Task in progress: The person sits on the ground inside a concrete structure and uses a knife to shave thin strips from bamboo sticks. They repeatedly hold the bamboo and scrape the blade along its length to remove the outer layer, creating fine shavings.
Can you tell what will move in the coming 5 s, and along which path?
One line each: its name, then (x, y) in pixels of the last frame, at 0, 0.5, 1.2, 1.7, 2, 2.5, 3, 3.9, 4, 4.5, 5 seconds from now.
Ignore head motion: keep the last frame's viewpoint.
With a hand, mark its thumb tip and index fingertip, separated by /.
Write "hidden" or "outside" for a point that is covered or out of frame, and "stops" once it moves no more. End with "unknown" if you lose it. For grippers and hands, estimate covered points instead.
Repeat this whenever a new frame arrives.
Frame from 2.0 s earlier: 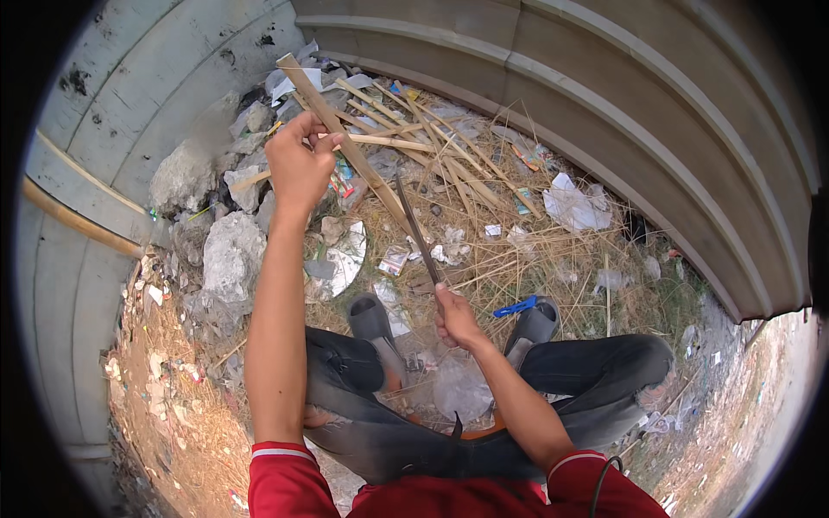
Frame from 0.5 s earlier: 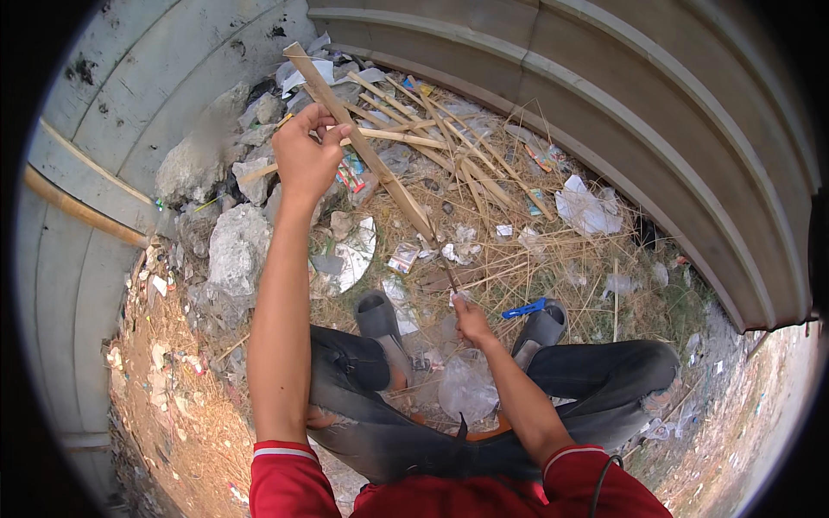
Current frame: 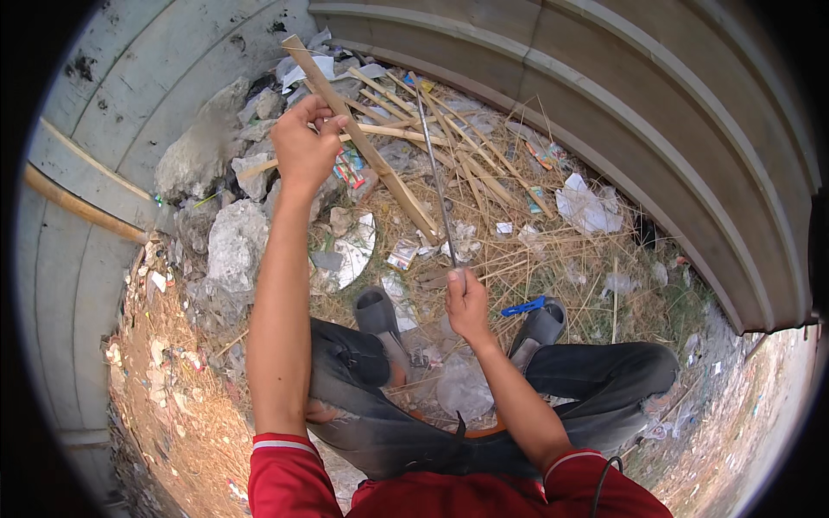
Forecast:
long flat bamboo strip: (363, 145) (355, 149) (316, 165) (330, 301) (347, 304) (350, 322) (337, 305) (318, 301) (303, 304) (405, 290) (473, 222)
machete with dark blade: (440, 201) (464, 257) (508, 231) (579, 266) stops
left hand: (340, 120)/(334, 105) (328, 127)/(328, 114) (192, 148)/(190, 133) (125, 407)/(143, 403) (131, 421)/(162, 417) (149, 456)/(177, 431) (156, 467)/(169, 428) (167, 469)/(183, 425) (192, 434)/(223, 390) (225, 413)/(262, 386) (401, 376)/(376, 326)
right hand: (452, 274)/(451, 288) (473, 283)/(471, 305) (495, 238)/(490, 245) (524, 222)/(509, 223) (521, 221)/(508, 221) (520, 229)/(512, 232) (516, 238)/(518, 236) (400, 318)/(404, 316) (346, 379)/(355, 378) (426, 257)/(410, 244) (455, 206)/(446, 208)

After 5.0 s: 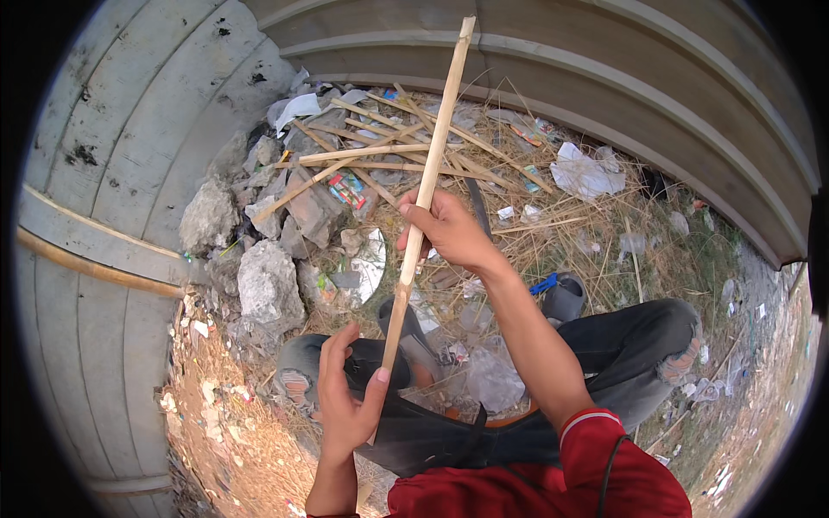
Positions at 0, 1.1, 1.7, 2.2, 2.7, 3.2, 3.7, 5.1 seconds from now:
long flat bamboo strip: (421, 218) (265, 280) (331, 183) (319, 190) (321, 188) (321, 189) (322, 184) (321, 182)
machete with dark blade: (483, 223) (483, 237) (413, 192) (339, 231) (341, 235) (363, 265) (366, 258) (487, 158)
left hand: (380, 367)/(352, 326) (244, 316)/(308, 275) (348, 181)/(345, 192) (250, 108)/(296, 122) (246, 128)/(287, 146) (228, 155)/(274, 147) (234, 151)/(282, 141) (234, 167)/(284, 146)
right hand: (405, 208)/(401, 211) (490, 284)/(504, 266) (440, 231)/(448, 241) (396, 269)/(406, 262) (410, 289)/(415, 242) (429, 314)/(433, 272) (436, 323)/(441, 282) (469, 300)/(508, 237)

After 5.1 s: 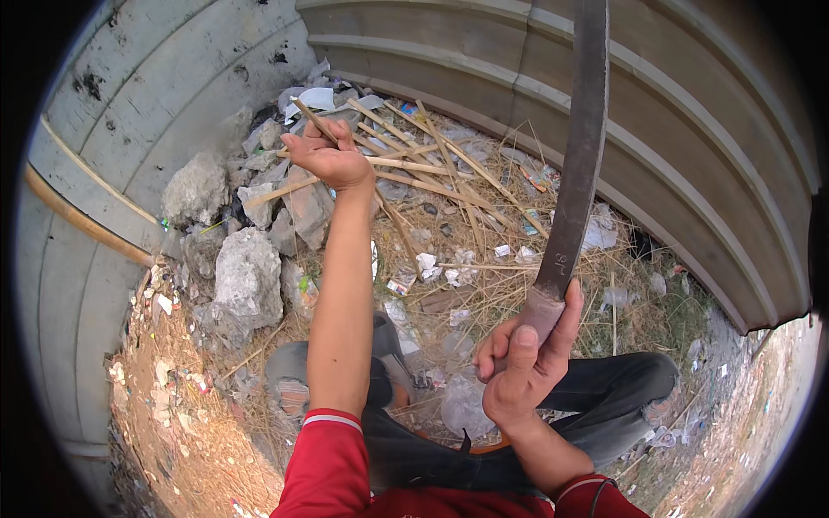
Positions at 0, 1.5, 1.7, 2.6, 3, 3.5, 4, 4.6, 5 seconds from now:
long flat bamboo strip: (365, 184) (353, 196) (356, 196) (343, 205) (340, 207) (338, 210) (349, 204) (332, 212) (337, 210)
machete with dark blade: (573, 214) (408, 267) (385, 240) (385, 292) (414, 285) (432, 301) (447, 304) (437, 294) (432, 317)
left hand: (275, 140)/(333, 135) (268, 159)/(314, 160) (277, 141)/(315, 153) (258, 135)/(297, 152) (255, 138)/(294, 153) (256, 139)/(294, 155) (266, 130)/(305, 154) (241, 152)/(280, 174) (246, 149)/(286, 174)
right hand: (517, 334)/(555, 282) (423, 329)/(431, 297) (399, 328)/(410, 288) (400, 343)/(408, 311) (423, 340)/(432, 315) (434, 355)/(446, 332) (448, 344)/(459, 323) (438, 337)/(449, 317) (437, 350)/(445, 333)

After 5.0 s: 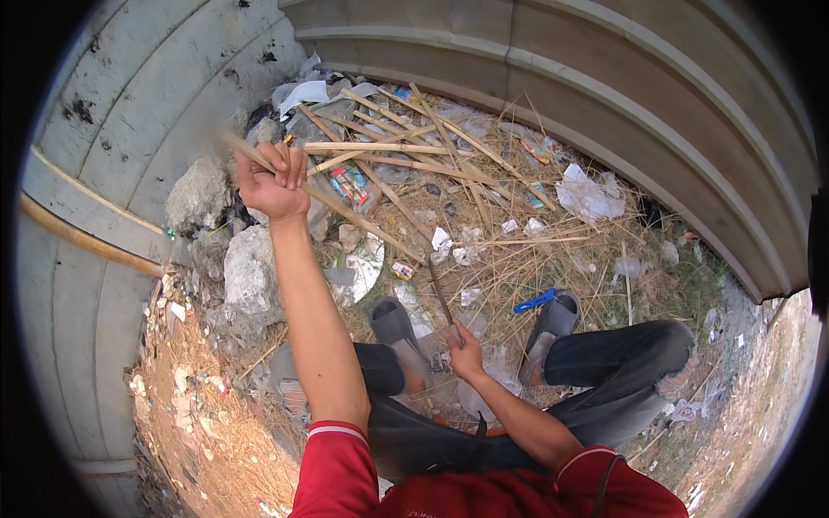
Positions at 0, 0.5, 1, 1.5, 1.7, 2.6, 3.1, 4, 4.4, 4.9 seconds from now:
long flat bamboo strip: (328, 201) (324, 200) (328, 207) (335, 210) (342, 217) (345, 182) (373, 161) (370, 200) (334, 222) (305, 255)
machete with dark blade: (442, 300) (515, 180) (513, 190) (488, 280) (497, 251) (498, 223) (498, 223) (532, 192) (639, 295) hidden
blue utility knife: (534, 302) (534, 302) (534, 302) (534, 302) (534, 302) (522, 275) (494, 240) (517, 241) (630, 288) (481, 272)
left hand: (232, 152)/(275, 171) (245, 151)/(286, 178) (242, 159)/(284, 189) (237, 159)/(280, 176) (238, 159)/(279, 179) (261, 133)/(308, 158) (296, 106)/(340, 137) (300, 147)/(346, 175) (243, 185)/(291, 198) (170, 243)/(223, 242)
right hand: (448, 333)/(455, 315) (498, 292)/(515, 227) (512, 285)/(529, 236) (488, 326)/(498, 301) (492, 290)/(506, 263) (513, 281)/(521, 273) (481, 255)/(491, 256) (490, 237)/(509, 245) (624, 272)/(623, 279) (447, 241)/(454, 256)

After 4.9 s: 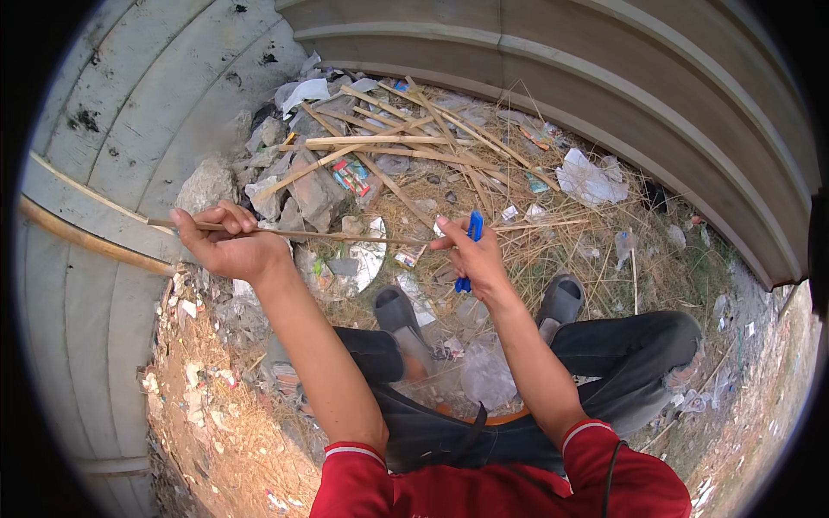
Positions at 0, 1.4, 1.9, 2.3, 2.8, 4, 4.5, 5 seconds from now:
long flat bamboo strip: (295, 233) (438, 145) (425, 144) (438, 165) (435, 165) (424, 185) (452, 221) (492, 257)
blue utility knife: (470, 249) (462, 170) (444, 183) (461, 169) (564, 108) (452, 217) (488, 127) (581, 115)
left hand: (170, 225)/(219, 222) (416, 201)/(440, 182) (413, 206)/(430, 188) (423, 233)/(428, 212) (411, 270)/(424, 243) (423, 228)/(422, 198) (456, 258)/(452, 226) (465, 324)/(471, 290)
right hand: (442, 221)/(450, 236) (453, 200)/(468, 189) (439, 200)/(465, 192) (454, 186)/(481, 179) (548, 112)/(555, 136) (471, 231)/(482, 231) (506, 137)/(514, 137) (599, 126)/(602, 127)

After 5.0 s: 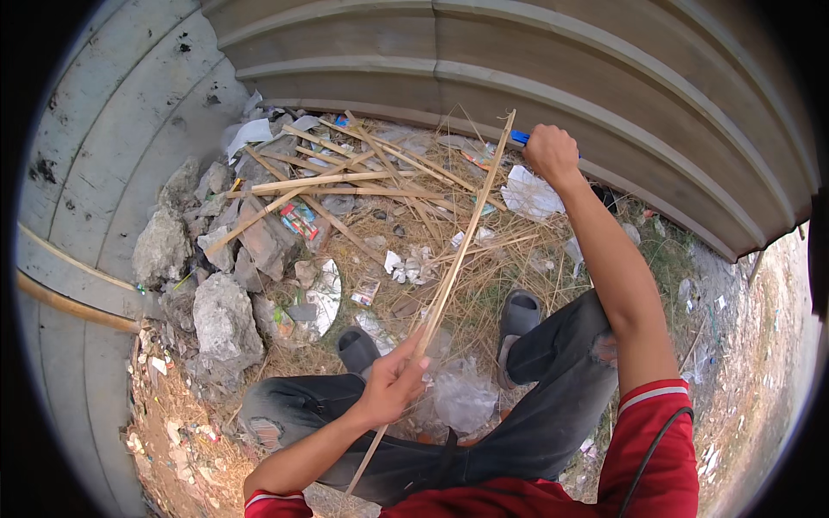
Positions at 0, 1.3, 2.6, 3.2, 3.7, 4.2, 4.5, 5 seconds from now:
long flat bamboo strip: (443, 295) (364, 258) (370, 252) (383, 256) (399, 266) (406, 283) (423, 307) (403, 318)
blue utility knife: (521, 137) (394, 278) (438, 206) (406, 303) (429, 203) (453, 175) (497, 158) (483, 171)
left hand: (426, 364)/(427, 329) (382, 303)/(360, 268) (381, 324)/(367, 284) (374, 319)/(384, 285) (389, 334)/(395, 298) (394, 357)/(399, 323) (399, 379)/(409, 347) (379, 388)/(392, 359)
right hand: (540, 144)/(544, 144) (413, 272)/(419, 267) (416, 218)/(448, 221) (401, 319)/(425, 306) (412, 220)/(445, 222) (438, 191)/(466, 193) (487, 165)/(503, 164) (477, 186)/(489, 175)

